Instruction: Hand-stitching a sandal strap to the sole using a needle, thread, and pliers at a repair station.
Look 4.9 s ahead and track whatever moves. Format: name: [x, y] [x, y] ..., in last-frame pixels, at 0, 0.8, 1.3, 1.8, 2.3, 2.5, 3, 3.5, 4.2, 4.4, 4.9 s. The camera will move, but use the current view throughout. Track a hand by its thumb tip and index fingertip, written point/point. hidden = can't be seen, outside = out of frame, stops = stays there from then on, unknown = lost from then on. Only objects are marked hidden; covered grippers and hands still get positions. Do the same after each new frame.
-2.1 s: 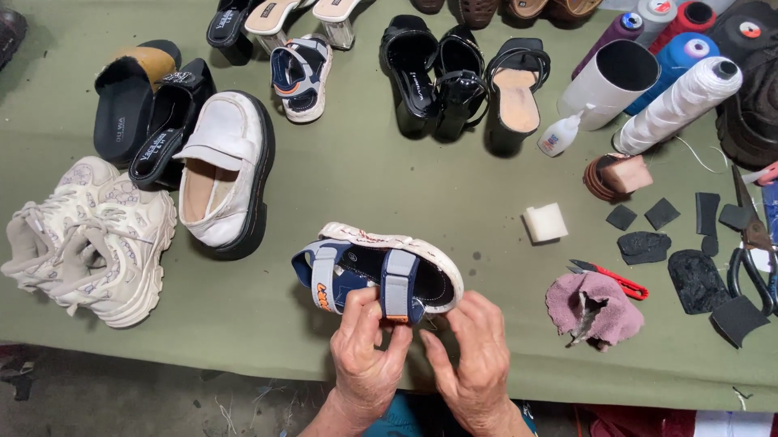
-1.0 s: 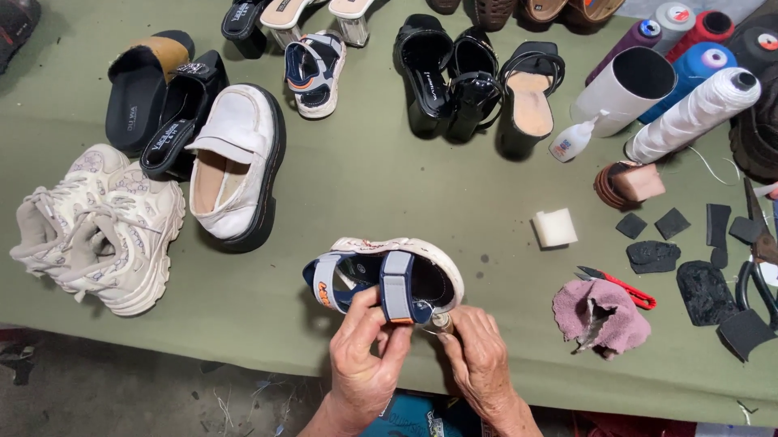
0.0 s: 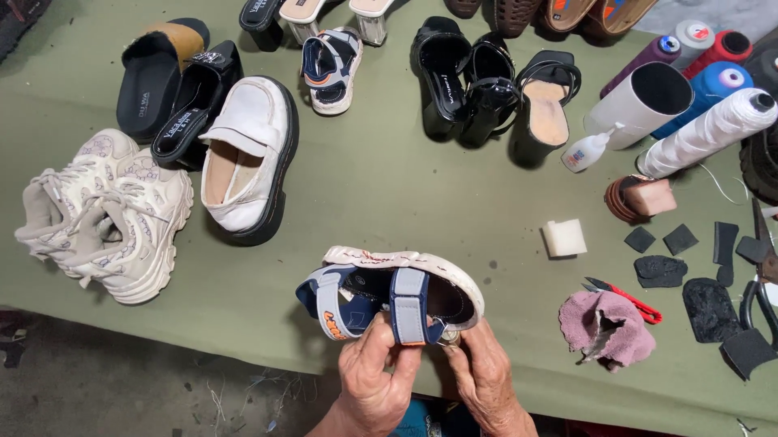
navy and grey child's sandal with orange trim: [391, 295] [387, 289] [403, 297] [398, 296] [400, 295] [404, 292] [397, 287] [384, 280] [387, 284] [387, 284] [389, 298]
wooden-handled stitching awl: [451, 337] [460, 345] [467, 343] [464, 346] [467, 351] [466, 346] [458, 332] [447, 314] [452, 321] [454, 323] [456, 341]
white stitching thread: hidden [440, 337] [443, 345] [447, 353] [448, 359] [448, 349] [449, 329] [453, 343] [445, 334] [443, 331] [487, 340]
left hand: [414, 336]/[419, 322] [411, 331]/[405, 318] [421, 343]/[427, 331] [417, 337]/[421, 337] [414, 339]/[421, 327] [421, 333]/[423, 336] [413, 323]/[415, 329] [406, 311]/[408, 317] [404, 318]/[410, 333] [406, 322]/[413, 329] [410, 337]/[416, 332]
right hand: [451, 340]/[445, 322] [466, 362]/[451, 335] [467, 354]/[468, 326] [468, 362]/[458, 336] [467, 365]/[466, 338] [463, 355]/[467, 326] [456, 330]/[457, 330] [477, 339]/[472, 350] [443, 352]/[438, 327] [423, 371]/[423, 377] [535, 360]/[518, 369]

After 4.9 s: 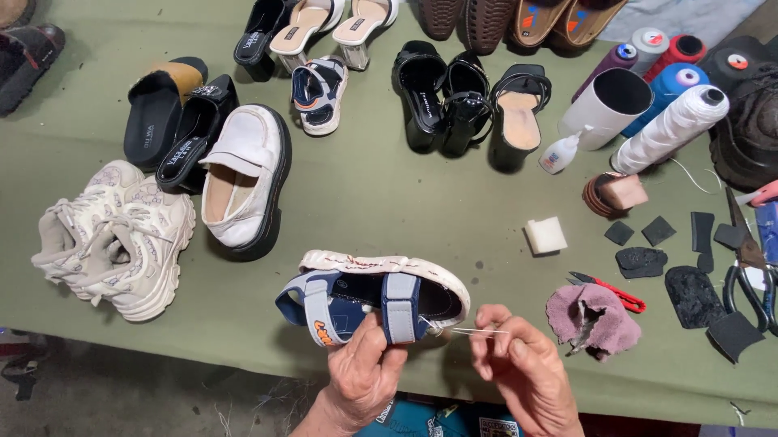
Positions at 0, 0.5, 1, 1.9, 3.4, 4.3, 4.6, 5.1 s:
navy and grey child's sandal with orange trim: [374, 296] [388, 305] [390, 299] [386, 291] [390, 293] [402, 276] stops
wooden-handled stitching awl: [439, 333] [450, 344] [451, 340] [452, 330] [450, 337] [448, 338] [447, 343] [452, 346]
white stitching thread: [469, 331] [475, 348] [460, 336] [459, 325] [439, 338] [439, 337] [433, 344] [434, 349]
left hand: [396, 331]/[401, 327] [418, 349]/[414, 331] [411, 338]/[416, 324] [409, 322]/[414, 315] [418, 329]/[421, 320] [407, 312]/[416, 304] [400, 321]/[409, 318] [400, 323]/[407, 324]
right hand: [512, 346]/[500, 357] [511, 352]/[498, 358] [479, 338]/[479, 329] [492, 325]/[484, 316] [452, 344]/[452, 320] [448, 349]/[449, 328] [448, 352]/[451, 328] [449, 353]/[458, 338]

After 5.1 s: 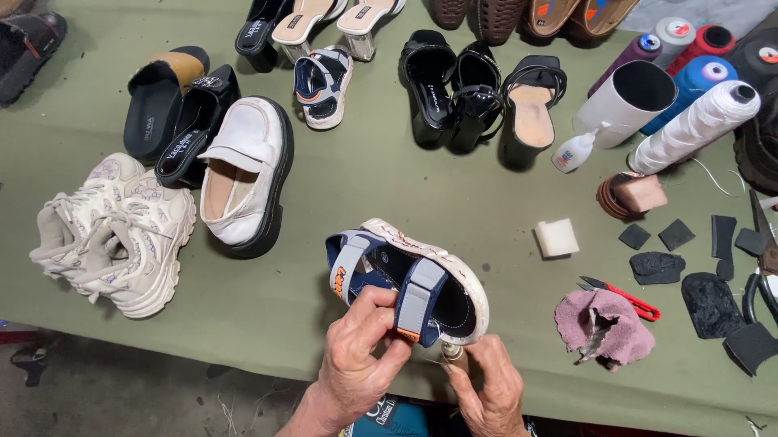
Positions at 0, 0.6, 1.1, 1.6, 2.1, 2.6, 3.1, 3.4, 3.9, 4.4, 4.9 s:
navy and grey child's sandal with orange trim: [408, 283] [395, 295] [395, 299] [388, 297] [379, 293] [383, 283] [389, 279] [390, 281] [392, 284] [395, 292] [395, 296]
wooden-handled stitching awl: [453, 353] [450, 359] [452, 358] [454, 359] [449, 359] [435, 330] [442, 325] [441, 325] [445, 329] [453, 338] [448, 341]
white stitching thread: [434, 361] [429, 364] [435, 361] [435, 356] [430, 360] [424, 340] [434, 338] [434, 340] [441, 337] [484, 345] [452, 332]
left hand: [399, 332]/[406, 334] [409, 347]/[415, 341] [401, 347]/[411, 352] [400, 339]/[404, 347] [392, 335]/[392, 344] [399, 321]/[405, 323] [403, 315]/[406, 325] [412, 315]/[412, 315] [412, 319]/[414, 321] [423, 327]/[421, 329] [420, 329]/[420, 333]
right hand: [451, 361]/[460, 345] [448, 365]/[450, 337] [451, 367]/[449, 341] [454, 372]/[451, 348] [455, 373]/[440, 350] [424, 344]/[446, 327] [455, 330]/[455, 340] [452, 336]/[455, 346] [455, 348]/[451, 357] [526, 354]/[522, 373] [450, 350]/[453, 331]

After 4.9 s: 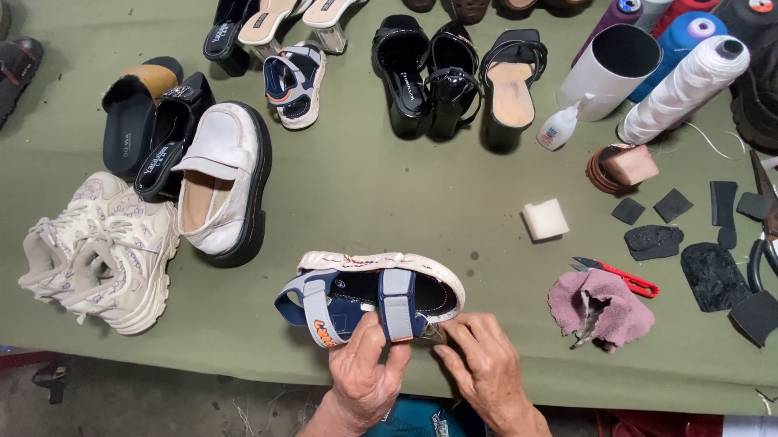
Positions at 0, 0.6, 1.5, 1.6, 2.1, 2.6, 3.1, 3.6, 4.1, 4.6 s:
navy and grey child's sandal with orange trim: [371, 295] [364, 292] [376, 273] [379, 271] [386, 268] [387, 268] [387, 272] [346, 253] [348, 257] [351, 264]
wooden-handled stitching awl: [436, 334] [439, 347] [442, 347] [442, 351] [445, 339] [444, 342] [443, 348] [449, 374] [447, 300] [428, 263]
white stitching thread: [432, 328] [426, 332] [436, 311] [445, 317] [450, 310] [451, 312] [448, 318] [394, 292] [396, 301] [408, 294]
left hand: [398, 327]/[399, 331] [400, 328]/[382, 312] [396, 293]/[395, 311] [401, 287]/[398, 304] [406, 298]/[402, 290] [404, 293]/[403, 291] [405, 294]/[405, 293] [371, 262]/[371, 258] [368, 262]/[366, 232] [366, 290]/[344, 250]
right hand: [438, 344]/[441, 323] [442, 364]/[439, 344] [444, 360]/[442, 340] [440, 354]/[422, 358] [441, 349]/[436, 347] [442, 344]/[439, 363] [440, 349]/[443, 374] [451, 378]/[432, 382] [426, 307]/[426, 297] [414, 272]/[414, 271]

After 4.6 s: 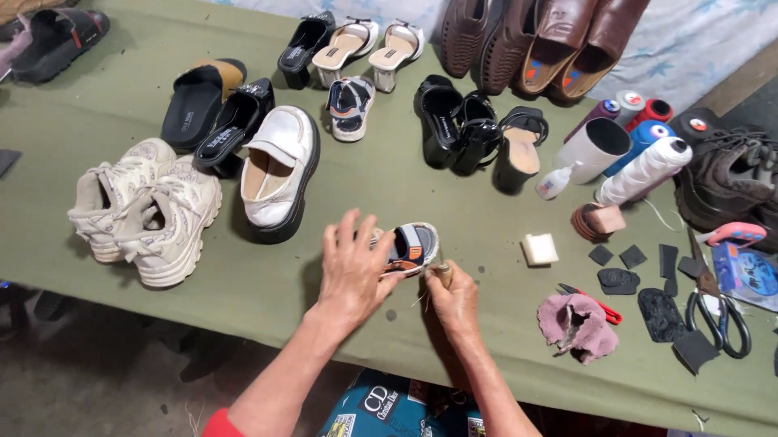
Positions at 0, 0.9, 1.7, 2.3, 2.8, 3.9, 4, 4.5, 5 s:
navy and grey child's sandal with orange trim: [391, 251] [389, 248] [390, 246] [400, 270] [401, 270] [470, 307] [454, 310] [446, 311] [475, 346]
wooden-handled stitching awl: [442, 269] [440, 330] [403, 369] [477, 306] [444, 307] [572, 324] [535, 309] [493, 405] [488, 410]
white stitching thread: [424, 291] [424, 297] [399, 313] [386, 336] [386, 336] hidden hidden hidden hidden
left hand: [397, 277]/[391, 237] [404, 268]/[395, 251] [406, 269]/[394, 251] [382, 218]/[376, 220] [388, 247]/[381, 227] [412, 294]/[415, 281] [411, 297]/[416, 291] [399, 303]/[403, 297] [413, 326]/[419, 323]
right hand: [430, 276]/[430, 275] [420, 338]/[426, 346] [384, 383]/[384, 364] [459, 310]/[458, 301] [418, 314]/[437, 297] [547, 307]/[553, 304] [527, 316]/[523, 303] [483, 415]/[484, 395] [485, 418]/[488, 388]

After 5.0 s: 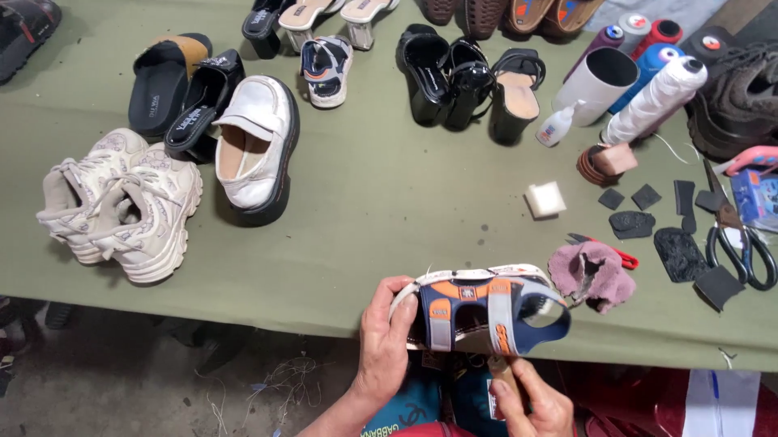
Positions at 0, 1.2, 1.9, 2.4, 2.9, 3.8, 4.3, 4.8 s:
navy and grey child's sandal with orange trim: [479, 310] [477, 185] [481, 196] [481, 194] [489, 189] [516, 221] [524, 220] [511, 221]
wooden-handled stitching awl: [501, 374] [483, 221] [478, 225] [473, 225] [481, 243] [501, 290] [505, 285] [498, 294]
left hand: [409, 296]/[417, 292] [429, 174]/[435, 174] [432, 173]/[436, 178] [431, 171]/[436, 176] [430, 188]/[430, 175] [442, 227]/[447, 201] [438, 232]/[447, 212] [438, 236]/[449, 223]
right hand: [499, 382]/[500, 351] [486, 233]/[485, 218] [480, 234]/[482, 220] [475, 235]/[478, 221] [479, 253]/[490, 236] [501, 295]/[527, 265] [498, 298]/[520, 267] [497, 307]/[504, 285]

